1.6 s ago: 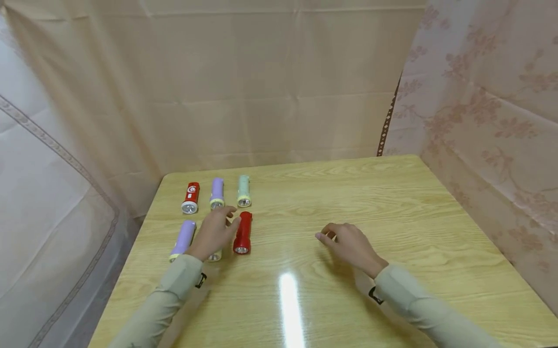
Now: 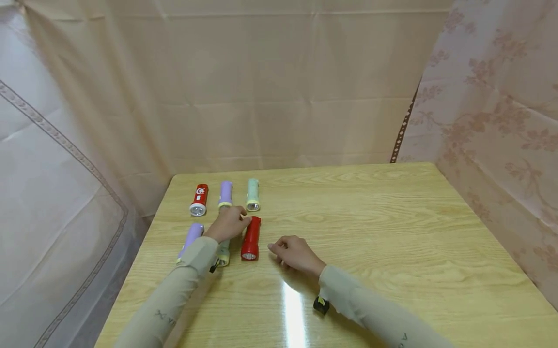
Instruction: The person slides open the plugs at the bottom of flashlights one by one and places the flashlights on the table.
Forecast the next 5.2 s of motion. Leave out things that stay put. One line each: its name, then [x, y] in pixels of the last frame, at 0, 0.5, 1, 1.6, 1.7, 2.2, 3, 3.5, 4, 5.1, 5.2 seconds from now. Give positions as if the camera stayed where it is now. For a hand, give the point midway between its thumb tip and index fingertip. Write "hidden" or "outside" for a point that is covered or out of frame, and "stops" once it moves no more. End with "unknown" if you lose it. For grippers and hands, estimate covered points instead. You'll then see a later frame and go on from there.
plain red flashlight: [251, 239] [251, 239] [251, 238] [249, 238] [249, 238] [249, 237] [253, 238] [258, 238] [265, 241] [282, 243] [284, 243]
left hand: [250, 218] [253, 218] [256, 218] [253, 218] [252, 217] [248, 216] [253, 215] [256, 217] [262, 219] [278, 223] [280, 223]
right hand: [272, 250] [261, 248] [253, 250] [251, 253] [251, 252] [252, 249] [256, 249] [261, 250] [268, 252] [286, 256] [287, 256]

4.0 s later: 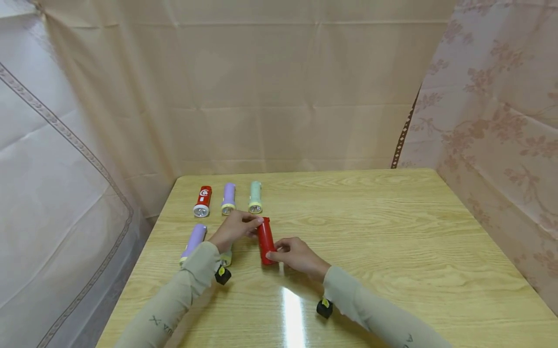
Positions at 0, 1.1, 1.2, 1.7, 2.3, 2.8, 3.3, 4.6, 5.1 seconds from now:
plain red flashlight: [266, 242] [283, 244] [285, 244] [293, 245] [300, 248] [307, 248] [314, 248] [321, 249] [324, 252]
left hand: [263, 221] [279, 224] [281, 224] [290, 225] [298, 227] [304, 228] [311, 227] [319, 228] [325, 236]
right hand: [269, 252] [286, 257] [288, 257] [297, 257] [305, 259] [311, 260] [318, 259] [323, 259] [324, 265]

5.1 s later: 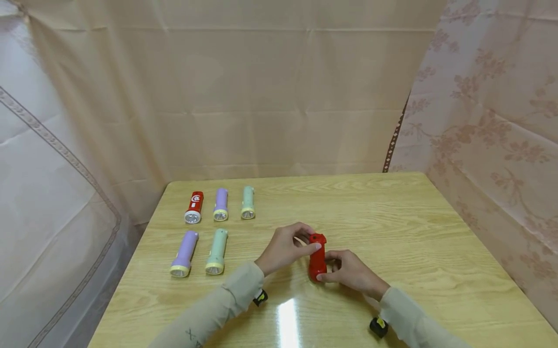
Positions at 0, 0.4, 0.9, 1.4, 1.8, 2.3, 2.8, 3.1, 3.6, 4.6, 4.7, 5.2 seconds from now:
left hand: [319, 241] [323, 252] stops

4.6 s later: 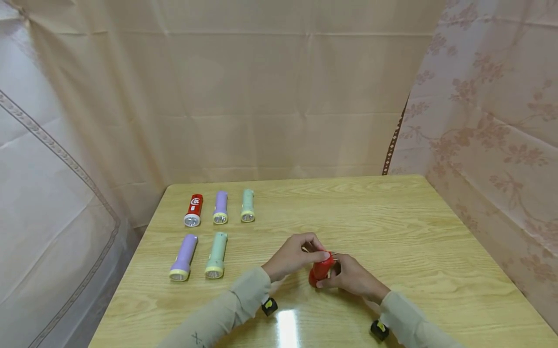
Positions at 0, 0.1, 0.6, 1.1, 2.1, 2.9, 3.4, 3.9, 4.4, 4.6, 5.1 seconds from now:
plain red flashlight: [321, 270] [321, 270] [320, 270] [320, 268] [318, 267] [315, 262] [315, 262] [313, 261] [321, 257] [325, 254] [341, 247]
left hand: [327, 256] [327, 256] [327, 256] [328, 262] [323, 255] [312, 240] [313, 240] [311, 240] [317, 237] [321, 234] [337, 227]
right hand: [318, 276] [318, 276] [318, 277] [316, 277] [317, 276] [318, 274] [318, 275] [317, 273] [324, 269] [328, 265] [344, 258]

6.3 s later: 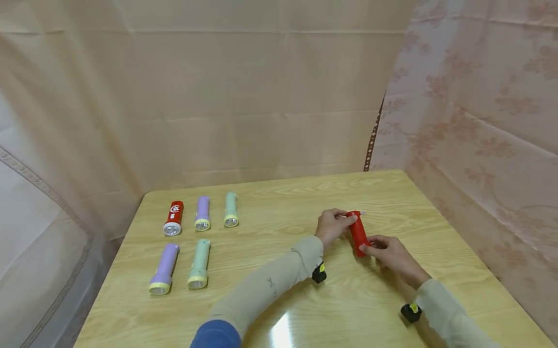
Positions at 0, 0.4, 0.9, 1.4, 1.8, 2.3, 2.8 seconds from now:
plain red flashlight: [358, 234] [364, 232] [366, 228] stops
right hand: [361, 244] [368, 242] [371, 237] [372, 232] [372, 231] [374, 231] [377, 227]

